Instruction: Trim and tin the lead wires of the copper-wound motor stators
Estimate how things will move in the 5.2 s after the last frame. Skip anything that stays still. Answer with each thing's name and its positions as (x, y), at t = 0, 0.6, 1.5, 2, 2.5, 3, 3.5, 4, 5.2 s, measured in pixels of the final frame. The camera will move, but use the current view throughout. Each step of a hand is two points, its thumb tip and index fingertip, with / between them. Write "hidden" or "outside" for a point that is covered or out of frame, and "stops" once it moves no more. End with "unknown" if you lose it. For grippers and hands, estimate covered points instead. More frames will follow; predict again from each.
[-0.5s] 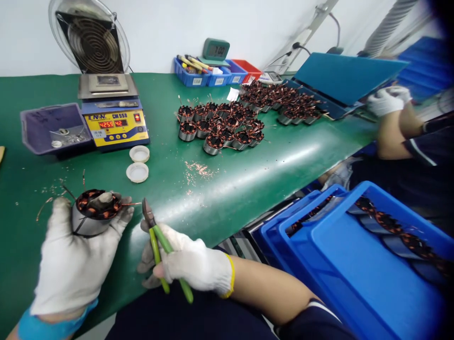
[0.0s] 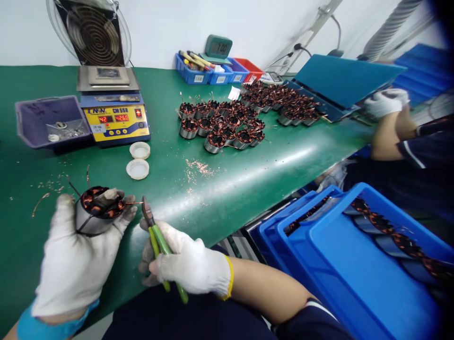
copper-wound motor stator: (99, 210) (101, 211) (110, 215) (81, 224) (132, 224) (157, 238) (167, 237) (167, 241) (171, 199)
green-handled wire cutters: (156, 238) (161, 237) (214, 195) stops
small gray cylindrical plug: (108, 196) (111, 197) (121, 204) (86, 221) (134, 224) hidden hidden hidden hidden
left hand: (71, 203)/(98, 186) (72, 201)/(100, 187) (88, 205)/(105, 188) (53, 200)/(107, 187) (81, 212)/(124, 215) (117, 219)/(120, 215) (144, 226)/(126, 241) (138, 226)/(127, 236) (103, 192)/(103, 207)
right hand: (147, 278)/(141, 240) (156, 264)/(144, 234) (156, 216)/(160, 229) (94, 272)/(121, 181) (109, 265)/(120, 198) (148, 286)/(147, 220) (165, 277)/(159, 226) (170, 269)/(161, 226) (169, 223)/(167, 185)

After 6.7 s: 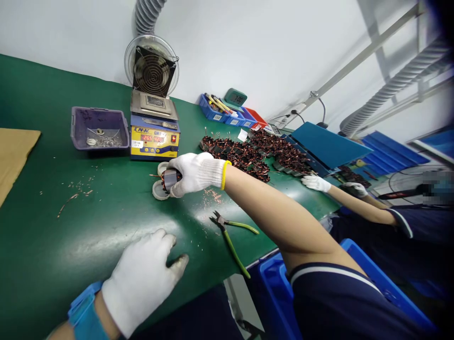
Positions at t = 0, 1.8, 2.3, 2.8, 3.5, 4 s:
copper-wound motor stator: (171, 178) (142, 64) (157, 68) (156, 68) (175, 230) (177, 251)
left hand: (177, 252)/(170, 256) (169, 260)/(177, 237) unknown
right hand: (172, 193)/(170, 181) (146, 66)/(148, 63) (155, 71)/(163, 72) (152, 67)/(162, 74) (161, 252)/(175, 200) (228, 270)/(238, 207)

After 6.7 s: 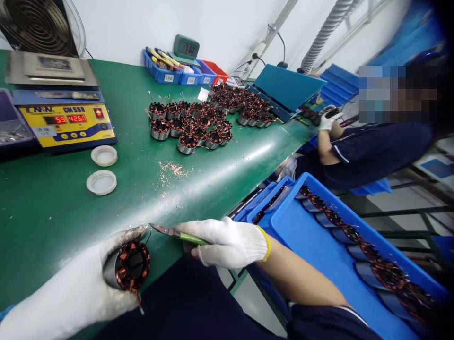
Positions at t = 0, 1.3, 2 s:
green-handled wire cutters: (182, 236) (173, 237) (172, 236)
left hand: (128, 283)/(143, 236) (132, 287)/(145, 231) (144, 288)/(152, 233)
right hand: (199, 255)/(172, 242) (189, 254)/(173, 254) (186, 256)/(187, 255)

